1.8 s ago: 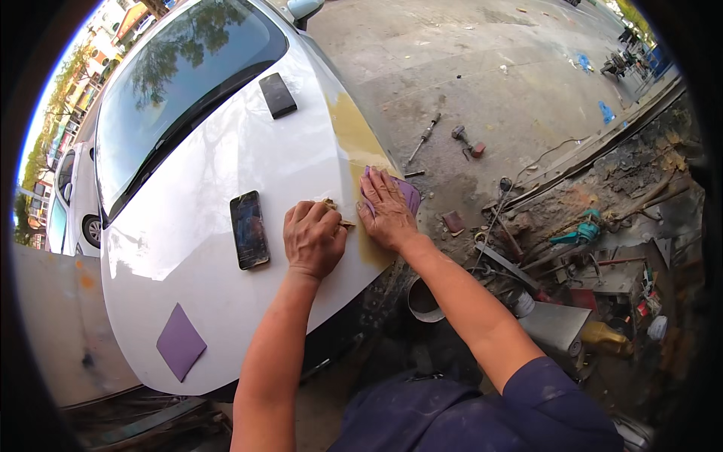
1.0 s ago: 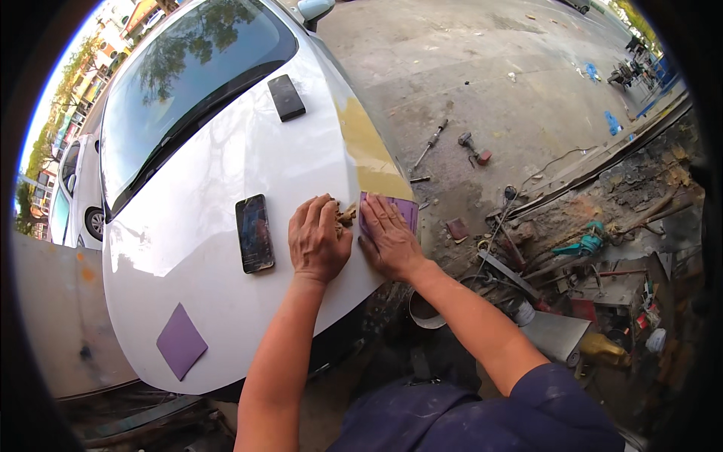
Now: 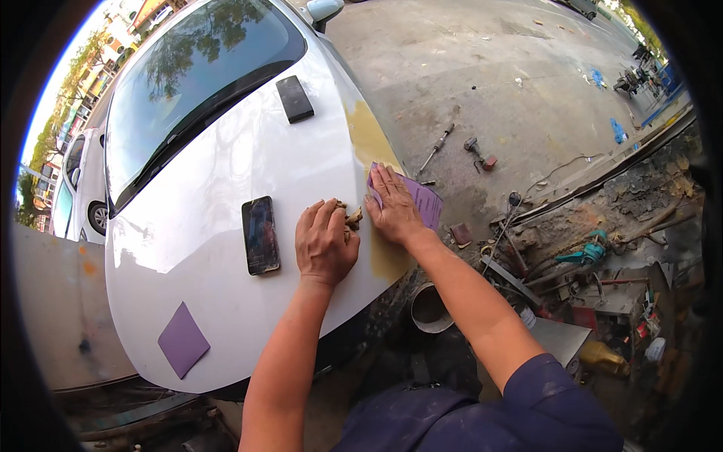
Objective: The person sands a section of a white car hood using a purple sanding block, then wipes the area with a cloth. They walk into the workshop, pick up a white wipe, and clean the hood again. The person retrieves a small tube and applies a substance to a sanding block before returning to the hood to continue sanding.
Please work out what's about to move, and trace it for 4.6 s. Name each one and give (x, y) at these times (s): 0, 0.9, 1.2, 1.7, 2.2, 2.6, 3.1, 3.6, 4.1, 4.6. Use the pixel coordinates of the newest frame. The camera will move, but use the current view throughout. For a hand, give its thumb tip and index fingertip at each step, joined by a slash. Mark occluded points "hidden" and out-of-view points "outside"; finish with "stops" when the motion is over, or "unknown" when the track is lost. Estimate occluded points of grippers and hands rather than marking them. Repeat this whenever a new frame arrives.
purple sandpaper sanding block: (411, 199) (405, 200) (397, 245) (392, 254) (387, 275) (390, 264) (395, 244) (406, 216) (398, 198) (398, 195)
tan cloth rag: (351, 217) (352, 219) (350, 216) (353, 218) (348, 216) (348, 215) (357, 218) (347, 203) stops
left hand: (347, 232)/(341, 212) (349, 231)/(342, 209) (352, 228)/(345, 211) (349, 227)/(345, 208) (345, 226)/(338, 200) (344, 225)/(341, 203) (348, 219)/(351, 212) (342, 212)/(341, 198) (338, 211)/(334, 195) (340, 211)/(336, 196)
right hand: (366, 204)/(374, 170) (369, 213)/(378, 179) (369, 272)/(374, 234) (368, 289)/(367, 251) (370, 307)/(365, 271) (365, 293)/(366, 253) (373, 270)/(376, 231) (368, 240)/(369, 201) (365, 224)/(363, 186) (368, 220)/(368, 181)

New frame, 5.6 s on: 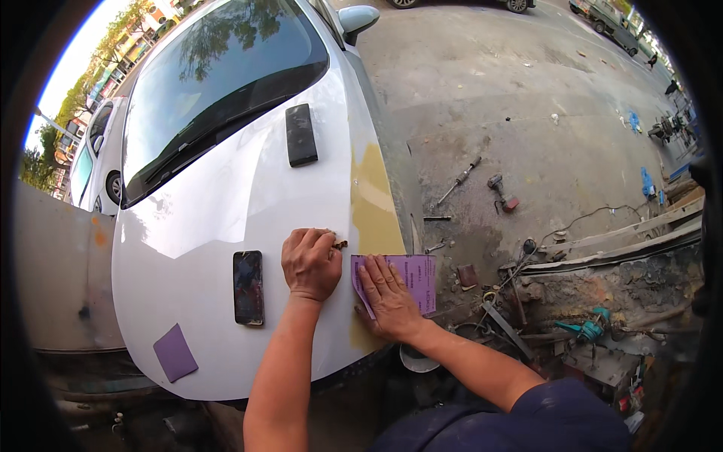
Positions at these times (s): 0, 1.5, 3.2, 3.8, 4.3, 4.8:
purple sandpaper sanding block: (398, 281) (375, 207) (373, 170) (368, 161) (368, 145) (364, 140)
tan cloth rag: (339, 244) (334, 219) stops
left hand: (330, 249)/(333, 240) (328, 225)/(327, 214) (329, 227)/(327, 217) stops
right hand: (358, 295)/(361, 256) (343, 228)/(350, 192) (362, 218)/(372, 185) (359, 173)/(373, 150) (362, 156)/(374, 142) (358, 153)/(371, 136)

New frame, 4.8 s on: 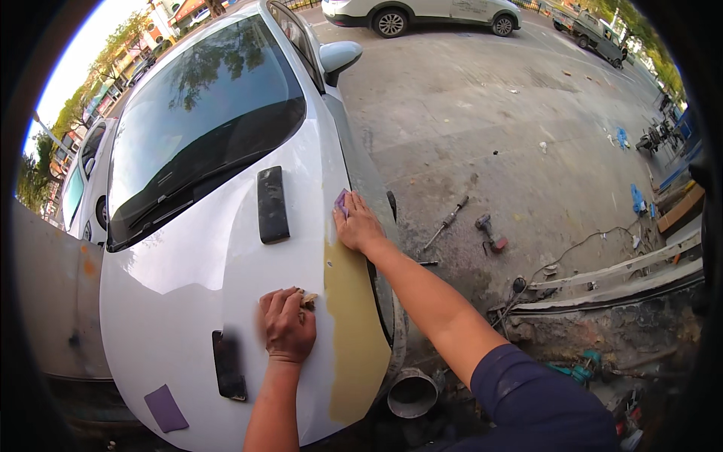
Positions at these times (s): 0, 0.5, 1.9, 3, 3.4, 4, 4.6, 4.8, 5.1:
purple sandpaper sanding block: (342, 202) (344, 222) (349, 243) (337, 239) (346, 275) (366, 318) (351, 413) (351, 428) (388, 436)
tan cloth rag: (306, 301) (308, 301) (309, 301) (303, 296) (303, 295) (302, 294) (324, 304) (350, 372) (347, 424)
left hand: (302, 311)/(300, 296) (302, 309)/(301, 298) (303, 309)/(301, 297) (302, 305)/(296, 291) (301, 304)/(295, 291) (299, 301)/(295, 287) (320, 311)/(322, 298) (344, 374)/(348, 367) (345, 432)/(351, 428)
right hand: (336, 218)/(350, 196) (336, 239)/(347, 211) (343, 251)/(351, 223) (326, 260)/(322, 231) (329, 300)/(318, 268) (343, 342)/(349, 304) (336, 431)/(340, 407) (348, 445)/(344, 423) (396, 431)/(401, 414)

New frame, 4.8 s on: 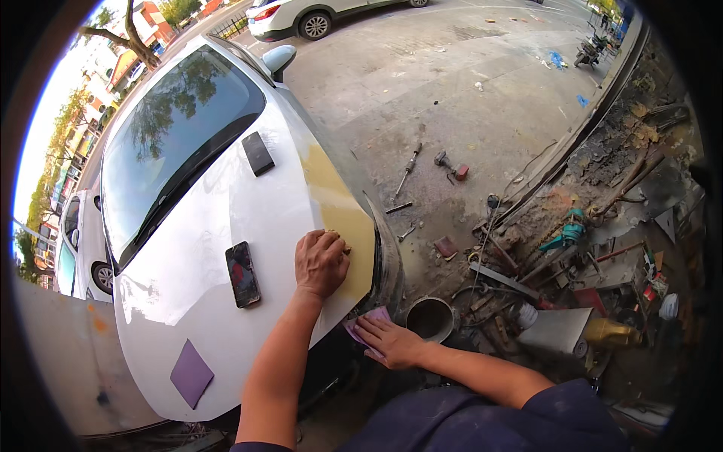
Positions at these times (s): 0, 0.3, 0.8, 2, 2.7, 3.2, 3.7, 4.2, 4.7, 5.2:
purple sandpaper sanding block: (367, 324) (406, 331) (425, 312) hidden hidden (421, 331) stops
tan cloth rag: (345, 250) (358, 308) (378, 361) (452, 326) (435, 312) (424, 303) (388, 327) (389, 301) (399, 302) (375, 331)
left hand: (340, 254)/(341, 245) (361, 321)/(363, 309) (375, 359)/(376, 352) (444, 335)/(471, 318) (435, 320)/(432, 314) (422, 324)/(410, 286) (382, 339)/(386, 307) (346, 346)/(349, 332) (413, 346)/(405, 316) (379, 330)/(372, 314)
right hand: (372, 351)/(359, 322) (415, 328)/(412, 308) (423, 327)/(428, 304) (452, 358)/(441, 341) (444, 326)/(449, 308) (438, 313)/(429, 282) (404, 329)/(391, 297) (449, 257)/(435, 245) (408, 290)/(390, 278) (410, 359)/(403, 312)

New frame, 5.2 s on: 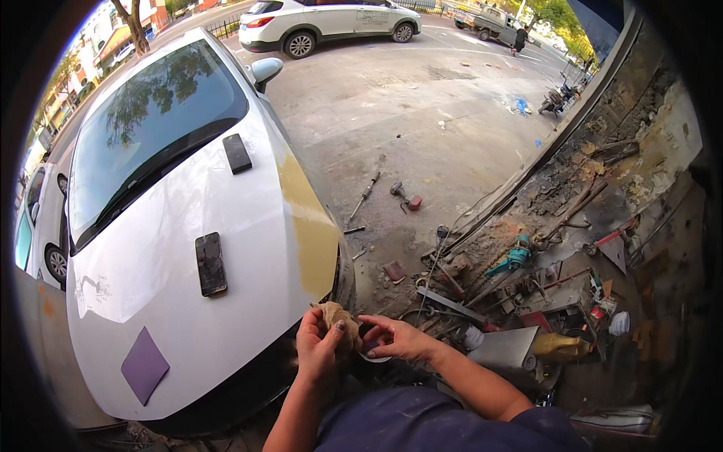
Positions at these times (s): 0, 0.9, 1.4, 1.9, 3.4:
tan cloth rag: (339, 324) (371, 283) (340, 262) (310, 243) (317, 275)
left hand: (343, 322)/(336, 310) (322, 339)/(313, 326) (289, 329)/(281, 310) (275, 305)/(261, 286) (273, 295)/(257, 276)
right hand: (369, 357)/(361, 314) (409, 258)/(409, 246) (335, 266)/(344, 228) (284, 262)/(282, 224) (316, 270)/(334, 262)

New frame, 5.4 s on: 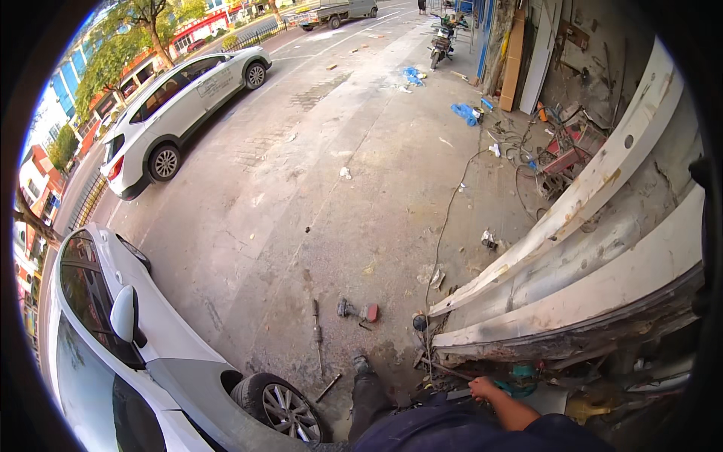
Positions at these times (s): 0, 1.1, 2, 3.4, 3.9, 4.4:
left hand: outside (314, 238)/(309, 246) (326, 135)/(323, 141) (360, 68)/(356, 72) (381, 74)/(379, 75) (376, 73)/(374, 74)
right hand: (467, 386)/(469, 390) (441, 195)/(439, 200) (421, 158)/(421, 160) (415, 88)/(417, 91) (400, 90)/(402, 91) (399, 87)/(400, 89)

